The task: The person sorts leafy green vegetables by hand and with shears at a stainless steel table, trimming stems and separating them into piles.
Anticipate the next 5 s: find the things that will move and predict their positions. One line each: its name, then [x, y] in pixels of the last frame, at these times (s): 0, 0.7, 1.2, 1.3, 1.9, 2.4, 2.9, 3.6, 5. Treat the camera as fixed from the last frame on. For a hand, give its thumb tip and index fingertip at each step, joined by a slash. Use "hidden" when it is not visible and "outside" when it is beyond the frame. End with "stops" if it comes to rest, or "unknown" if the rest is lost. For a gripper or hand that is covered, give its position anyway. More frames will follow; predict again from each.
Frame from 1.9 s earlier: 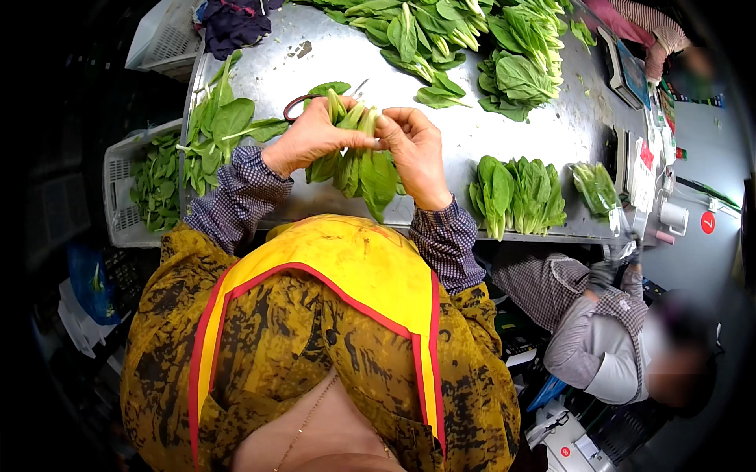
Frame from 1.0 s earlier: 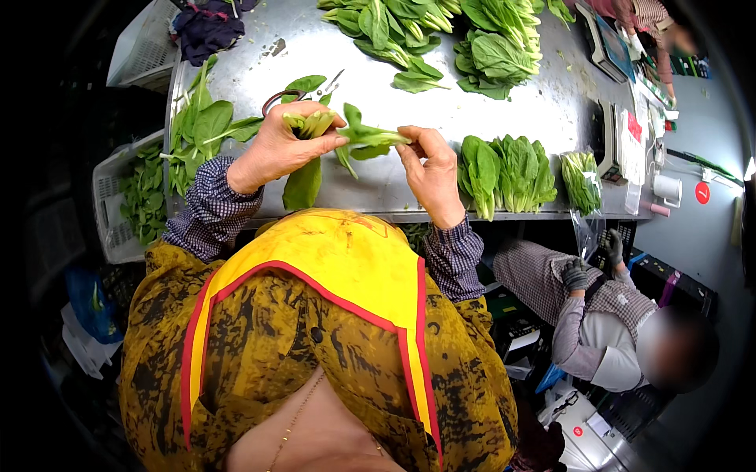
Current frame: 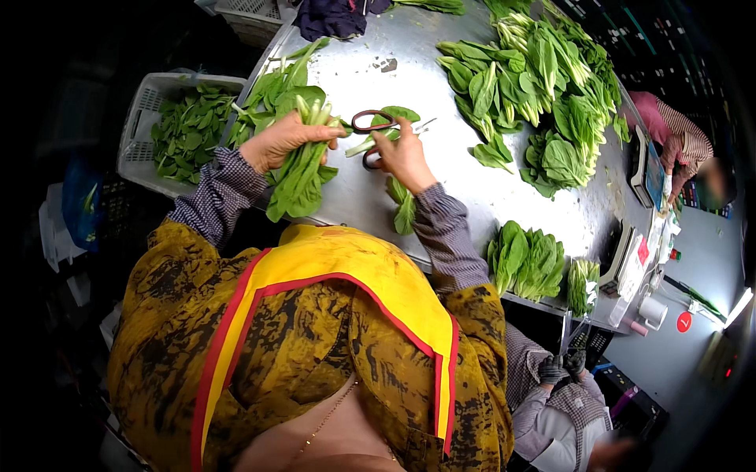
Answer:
red and black handled shears: [380, 130] [407, 167] [388, 183] [388, 183] [390, 184] [388, 186] [386, 183] [384, 191] hidden
bunch of leafy greens: [304, 160] [308, 161] [314, 163] [315, 163] [312, 169] [310, 171] [310, 173] [309, 173] [418, 177]
left hand: [335, 131]/[338, 130] [348, 131]/[345, 129] [358, 132]/[356, 132] [359, 132]/[358, 133] [363, 148]/[362, 146] [364, 153]/[364, 151] [366, 161]/[375, 152] [358, 164]/[375, 157] [422, 210]/[448, 216]
right hand: [376, 137]/[395, 123] [411, 178]/[426, 155] [364, 209]/[388, 183] [364, 209]/[388, 182] [368, 208]/[391, 178] [367, 212]/[388, 186] [366, 208]/[390, 183] [365, 212]/[384, 189] [446, 186]/[401, 163]

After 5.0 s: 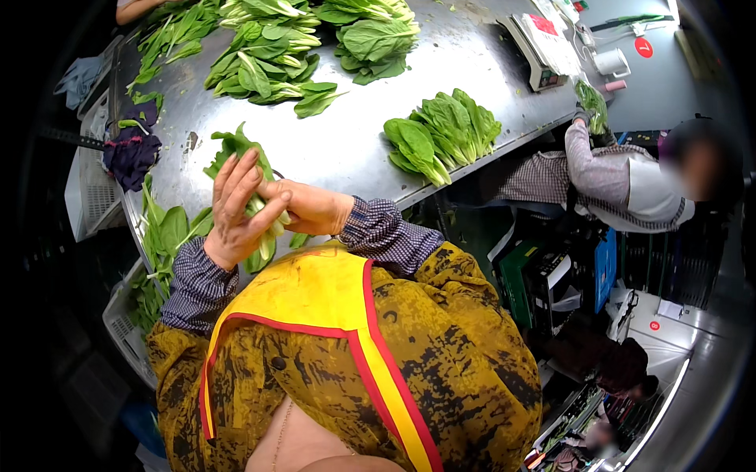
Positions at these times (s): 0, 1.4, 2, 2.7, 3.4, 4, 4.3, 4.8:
bunch of leafy greens: [248, 191] [426, 138] hidden hidden hidden hidden hidden hidden
bunch of leafy greens: hidden hidden hidden [265, 158] [258, 185] [242, 204] [249, 214] [212, 172]
left hand: [279, 205]/[287, 192] [212, 199]/[209, 182] [215, 224]/[216, 214] [272, 155]/[274, 152] [270, 184]/[276, 186] [250, 206]/[252, 206] [185, 226]/[190, 211] [233, 162]/[235, 156]
right hand: [256, 178]/[232, 196] [341, 113]/[343, 109] [280, 105]/[283, 83] [302, 135]/[299, 141] [296, 186]/[299, 185] [265, 136]/[240, 141] [259, 135]/[262, 124] [245, 154]/[249, 161]

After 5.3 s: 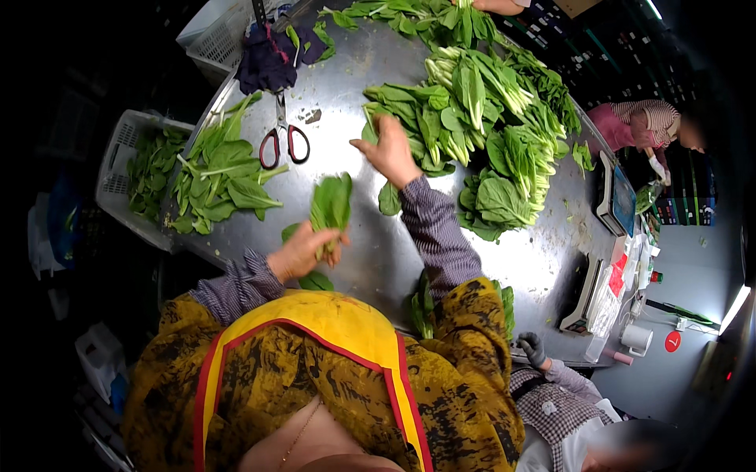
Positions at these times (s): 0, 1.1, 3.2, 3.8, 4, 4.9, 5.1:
bunch of leafy greens: [330, 212] [347, 166] [339, 171] [290, 136] [294, 138] [343, 182] [345, 179]
single green leaf: hidden hidden hidden [344, 196] [335, 201] [258, 242] [258, 242]
left hand: [337, 235]/[343, 233] [365, 193]/[357, 185] [339, 200]/[348, 200] [309, 174]/[314, 162] [311, 174]/[317, 166] [345, 210]/[350, 200] [347, 211]/[358, 198]
right hand: [353, 143]/[375, 117] [383, 252]/[383, 246] [358, 216]/[350, 211] [330, 219]/[332, 216] [326, 229]/[343, 209] [349, 221]/[363, 189] [341, 228]/[361, 189]

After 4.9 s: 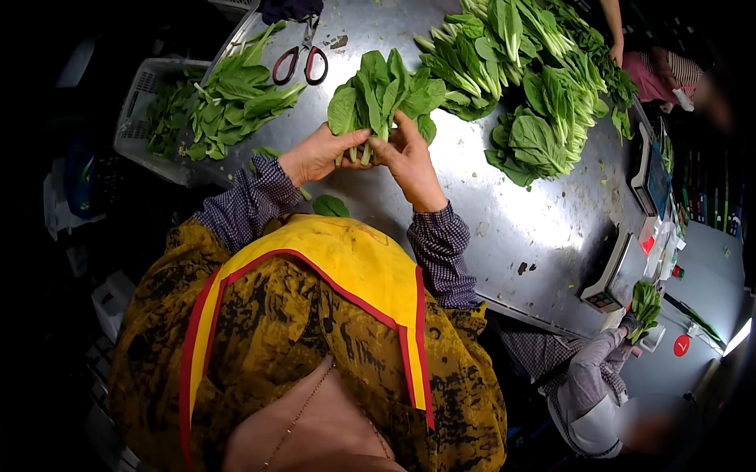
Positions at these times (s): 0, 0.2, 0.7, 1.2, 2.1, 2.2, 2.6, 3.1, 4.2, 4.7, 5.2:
bunch of leafy greens: [369, 104] [371, 101] [369, 107] [328, 148] [348, 120] [336, 130] [305, 137] [349, 136] [337, 145] [352, 135] [355, 114]
left hand: [368, 130]/[375, 122] [371, 131]/[384, 121] [359, 183]/[358, 173] [343, 160]/[349, 137] [357, 140]/[368, 132] [348, 142]/[357, 136] [329, 129]/[329, 111] [366, 154]/[386, 136] [359, 124]/[356, 118] [378, 151]/[389, 138] [371, 133]/[382, 122]
right hand: [372, 142]/[390, 112] [363, 150]/[388, 112] [370, 151]/[389, 117] [377, 149]/[388, 143] [368, 153]/[368, 160] [373, 148]/[369, 157] [376, 162]/[393, 162] [379, 163]/[381, 165] [430, 116]/[434, 122] [415, 164]/[402, 159] [409, 135]/[398, 139]

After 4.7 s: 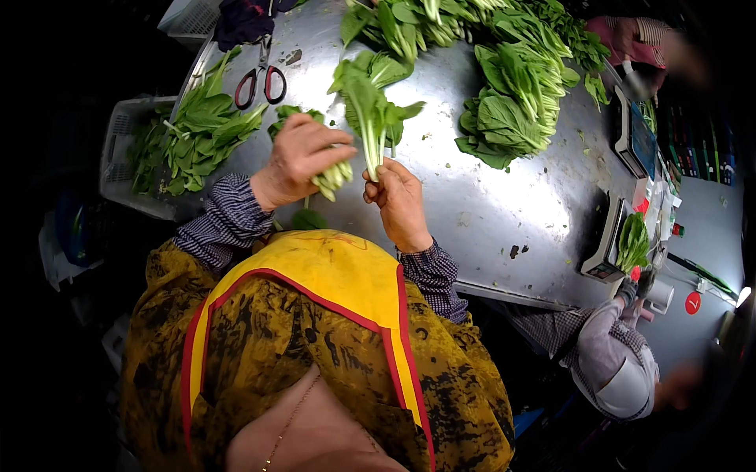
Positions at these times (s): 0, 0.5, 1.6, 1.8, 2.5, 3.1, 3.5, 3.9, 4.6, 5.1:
bunch of leafy greens: [312, 151] [312, 129] [317, 150] [317, 153] [317, 152] [280, 119] [316, 144] [366, 166] [478, 231] [488, 247]
left hand: [340, 161]/[347, 147] [331, 144]/[339, 132] [338, 126]/[341, 110] [339, 132]/[342, 116] [338, 125]/[338, 116] [291, 105]/[279, 94] [340, 120]/[337, 109] [390, 143]/[392, 133] [407, 206]/[411, 181] [323, 204]/[331, 186]
right hand: [381, 166]/[368, 163] [368, 139]/[360, 144] [329, 149]/[336, 121] [334, 146]/[340, 120] [348, 143]/[349, 126] [356, 119]/[351, 121] [361, 129]/[363, 115] [347, 181]/[421, 138] [469, 232]/[507, 205] [477, 245]/[511, 226]

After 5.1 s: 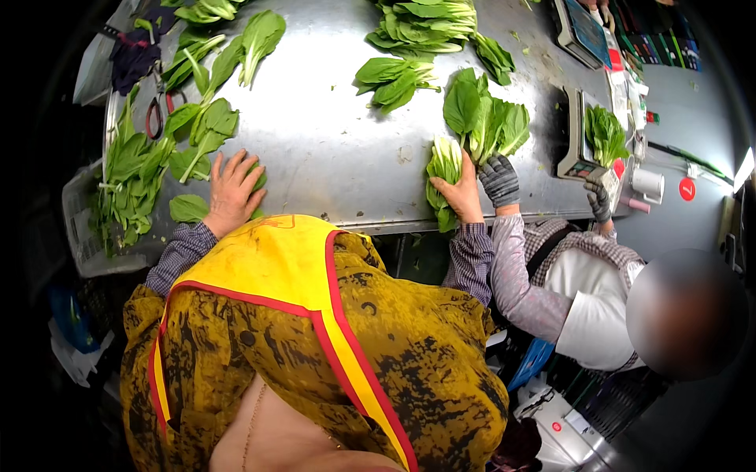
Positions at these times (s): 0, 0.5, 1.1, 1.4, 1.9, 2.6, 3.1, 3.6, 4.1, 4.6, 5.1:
bunch of leafy greens: [444, 179] [436, 174] [433, 190] hidden hidden hidden hidden hidden hidden hidden hidden
bunch of broad green leaves with pale stems: [260, 41] [260, 41] [275, 39] [255, 38] [199, 66] [164, 129] [168, 107] [193, 87] [196, 83] [171, 106] [141, 167]
left hand: [262, 191]/[262, 171] [237, 174]/[232, 155] [207, 178]/[210, 172] [203, 127]/[209, 120] [235, 99]/[233, 111] [216, 122]/[213, 115] [213, 112]/[220, 105] [246, 95]/[261, 92] [242, 99]/[250, 103] [214, 118]/[213, 117] [176, 130]/[177, 129]
right hand: [433, 180]/[465, 151] [438, 180]/[478, 153] [276, 76]/[296, 71] [273, 90]/[269, 95] [264, 103]/[243, 116] [257, 108]/[248, 121] [272, 85]/[289, 84] [277, 100]/[268, 105] [255, 111]/[255, 115] [226, 121]/[229, 125] [221, 140]/[225, 140]

